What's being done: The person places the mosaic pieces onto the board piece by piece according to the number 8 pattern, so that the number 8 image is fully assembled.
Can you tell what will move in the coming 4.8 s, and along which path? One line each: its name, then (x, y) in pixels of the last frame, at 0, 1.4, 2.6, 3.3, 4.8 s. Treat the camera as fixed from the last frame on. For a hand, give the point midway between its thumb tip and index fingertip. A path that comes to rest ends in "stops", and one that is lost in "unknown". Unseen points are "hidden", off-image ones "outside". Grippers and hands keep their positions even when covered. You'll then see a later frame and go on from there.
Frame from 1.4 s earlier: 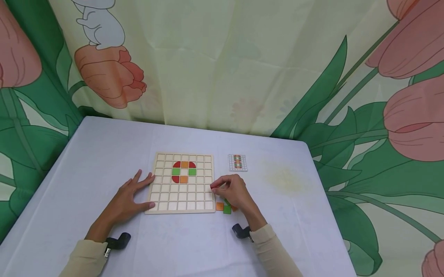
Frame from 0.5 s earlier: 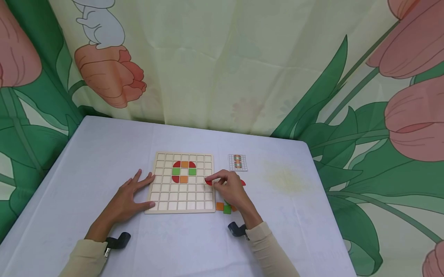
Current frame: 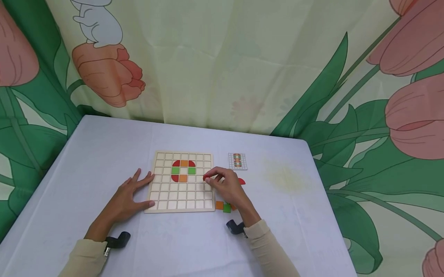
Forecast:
red quarter-circle tile: (206, 178) (192, 179) stops
right hand: (206, 180) (191, 176) (193, 177) (220, 177) (236, 179)

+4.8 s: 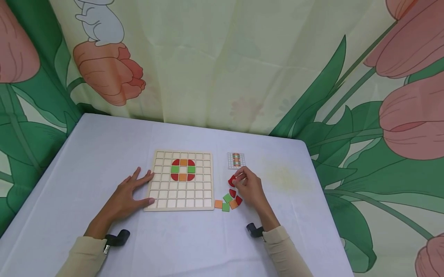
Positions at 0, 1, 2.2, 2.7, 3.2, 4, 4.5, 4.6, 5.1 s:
red quarter-circle tile: (234, 178) (191, 185) stops
orange square tile: (234, 204) (234, 204) (234, 204) (234, 204) (234, 204) (234, 212) (234, 213) (232, 211) (218, 195)
right hand: (235, 178) (193, 186) (213, 180) (231, 184) (234, 194) (238, 211) (237, 213) (237, 211) (221, 195)

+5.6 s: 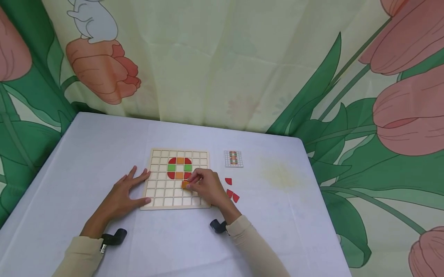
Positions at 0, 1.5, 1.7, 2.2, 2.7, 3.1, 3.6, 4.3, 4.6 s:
red quarter-circle tile: (228, 181) hidden hidden (228, 180) (226, 180) (219, 176) (216, 174) (185, 180) (173, 184)
right hand: (189, 185) (208, 177) (221, 176) (231, 180) (229, 181) (221, 178) (215, 176) (187, 179) (175, 183)

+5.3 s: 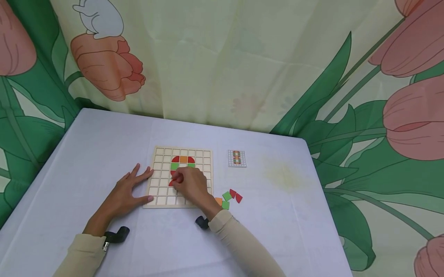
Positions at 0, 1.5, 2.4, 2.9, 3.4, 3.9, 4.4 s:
green square tile: (227, 195) (227, 195) (226, 197) (220, 193) (190, 194) (172, 191) (171, 191)
right hand: (175, 183) (233, 193) (231, 196) (225, 194) (192, 194) (174, 190) (175, 190)

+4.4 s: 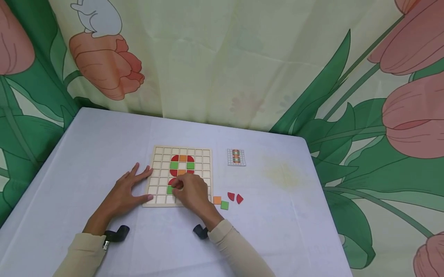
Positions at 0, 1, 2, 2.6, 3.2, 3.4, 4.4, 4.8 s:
green square tile: (225, 205) (224, 205) (222, 206) (197, 194) (189, 190) stops
right hand: (174, 189) (225, 199) (226, 208) (200, 195) (191, 190) (191, 189) (224, 191) (234, 195)

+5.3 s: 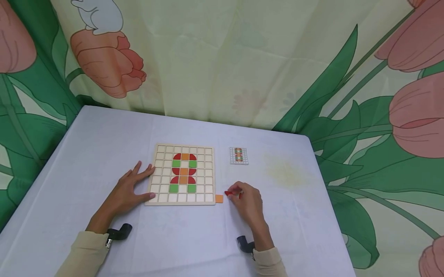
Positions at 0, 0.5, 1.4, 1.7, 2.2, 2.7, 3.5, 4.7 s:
red quarter-circle tile: (228, 192) (200, 190) (172, 196) stops
orange square tile: (219, 199) (219, 199) (219, 199) (219, 199) (219, 199) (219, 198) (220, 198) (183, 198)
right hand: (230, 195) (203, 191) (174, 197) (174, 197) (180, 197) (206, 193) (224, 201) (186, 199)

